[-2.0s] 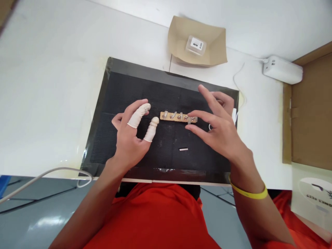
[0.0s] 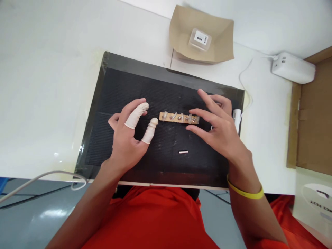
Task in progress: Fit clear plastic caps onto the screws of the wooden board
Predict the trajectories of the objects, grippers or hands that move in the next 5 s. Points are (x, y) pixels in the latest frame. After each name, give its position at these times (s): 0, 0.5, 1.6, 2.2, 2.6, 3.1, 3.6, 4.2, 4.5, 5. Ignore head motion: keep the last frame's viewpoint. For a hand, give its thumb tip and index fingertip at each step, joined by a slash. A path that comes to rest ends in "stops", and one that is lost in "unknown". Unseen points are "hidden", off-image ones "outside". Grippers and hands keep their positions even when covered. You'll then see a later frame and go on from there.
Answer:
clear plastic cap: (190, 118) (190, 118) (190, 118) (190, 118) (190, 118) (190, 118) (190, 118) (190, 118) (190, 118) (189, 126)
left hand: (152, 121)/(152, 104) (167, 133)/(165, 106) (184, 128)/(181, 115) (186, 125)/(187, 111) (192, 127)/(194, 112) (185, 122)/(189, 113) (190, 120)/(190, 115) (168, 139)/(177, 130) (163, 145)/(166, 137) (164, 146)/(164, 136)
right hand: (187, 125)/(188, 112) (198, 130)/(202, 116) (196, 120)/(229, 85) (197, 122)/(231, 86) (196, 122)/(233, 87) (196, 122)/(234, 87) (197, 123)/(232, 89) (206, 129)/(210, 127) (188, 131)/(192, 130) (190, 129)/(188, 130)

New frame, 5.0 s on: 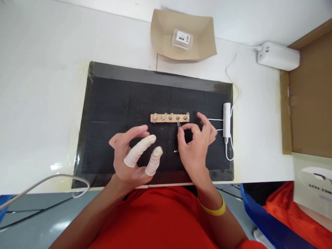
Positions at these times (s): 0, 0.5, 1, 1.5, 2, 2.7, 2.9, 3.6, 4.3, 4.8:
clear plastic cap: (179, 124) (192, 131) (191, 137) (191, 137) (199, 138) (198, 137) (198, 137) (198, 137) (193, 144) (191, 132)
left hand: (156, 147)/(153, 137) (158, 148)/(159, 139) (159, 146)/(159, 140) (160, 145)/(160, 136) (157, 142)/(158, 136) (156, 141)/(158, 133) (155, 142)/(158, 133) (156, 141)/(159, 134) (156, 139)/(158, 133) (159, 141)/(160, 134)
right hand: (182, 128)/(181, 129) (198, 135)/(196, 136) (193, 140)/(196, 134) (193, 138)/(193, 135) (202, 141)/(201, 138) (202, 145)/(202, 141) (203, 146)/(201, 142) (200, 147)/(198, 146) (194, 146)/(193, 141) (190, 137)/(191, 130)

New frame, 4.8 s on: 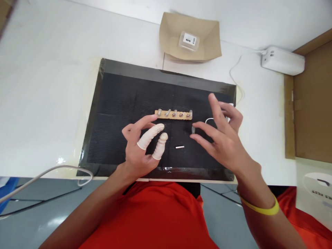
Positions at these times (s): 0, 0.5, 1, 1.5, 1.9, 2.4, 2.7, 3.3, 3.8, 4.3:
clear plastic cap: (193, 129) (184, 114) stops
small metal rod: (180, 147) (180, 147) (180, 147) (180, 147) (180, 147) (180, 147) (180, 147) (185, 147) (202, 128) (205, 107)
left hand: (162, 135)/(164, 127) (161, 133)/(163, 126) (161, 132)/(163, 126) (161, 133)/(163, 126) (161, 133)/(164, 125) (153, 133)/(153, 122) (139, 132)/(135, 118) (138, 122)/(128, 106) (155, 59)/(148, 40) (161, 42)/(149, 20)
right hand: (192, 134)/(193, 127) (185, 117)/(183, 112) (184, 117)/(179, 107) (183, 121)/(184, 109) (181, 120)/(181, 105) (187, 144)/(189, 131) (183, 149)/(182, 142) (192, 150)/(184, 147) (206, 123)/(201, 114) (204, 108)/(211, 83)

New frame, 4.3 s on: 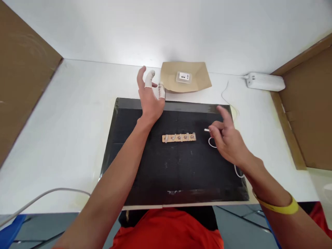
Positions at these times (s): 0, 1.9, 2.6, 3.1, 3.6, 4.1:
left hand: (164, 84)/(154, 71) (143, 81)/(135, 67) (146, 80)/(138, 68) (141, 82)/(133, 67) (144, 72)/(143, 69) (154, 79)/(151, 75)
right hand: (207, 131)/(209, 109) (188, 122)/(178, 119) (194, 130)/(173, 126) (208, 129)/(209, 128) (190, 118)/(197, 124) (199, 141)/(201, 148)

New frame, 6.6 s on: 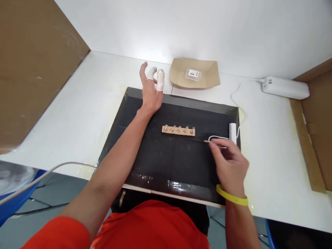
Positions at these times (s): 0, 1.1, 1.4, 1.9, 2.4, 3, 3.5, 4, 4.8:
small metal rod: (207, 141) (198, 144) (194, 156) stops
white cylindrical device: (233, 135) (233, 135) (233, 135) (233, 135) (233, 135) (233, 135) (234, 137) (241, 137) (250, 197)
thin white cable: (210, 138) (210, 138) (210, 138) (210, 138) (210, 138) (210, 138) (210, 138) (211, 140) (231, 155)
right hand: (211, 143)/(210, 141) (202, 144)/(201, 143) (199, 161)/(196, 158) (215, 168)/(215, 159) (230, 177)/(236, 162) (223, 174)/(226, 162) (229, 144)/(246, 131) (243, 148)/(253, 139) (239, 215)/(260, 207)

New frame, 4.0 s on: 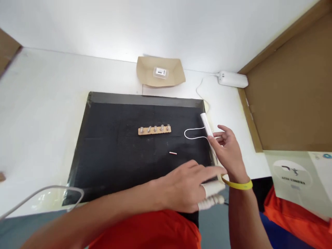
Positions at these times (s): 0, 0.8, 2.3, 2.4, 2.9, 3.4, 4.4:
white cylindrical device: (207, 127) (208, 172) (199, 171) (198, 170) (197, 163) (191, 158) (193, 159)
thin white cable: (185, 133) (200, 144) (198, 148) (198, 148) (208, 160) (207, 166) (207, 163)
left hand: (225, 204)/(220, 188) (257, 202)/(249, 176) (217, 159)/(227, 160) (216, 156)/(225, 157) (209, 150)/(220, 151) (201, 143)/(208, 143) (208, 147)/(212, 140)
right hand: (210, 135)/(216, 126) (212, 190)/(225, 178) (207, 195)/(208, 205) (207, 194)/(207, 204) (204, 188)/(202, 190) (196, 185)/(193, 186) (195, 182)/(191, 185)

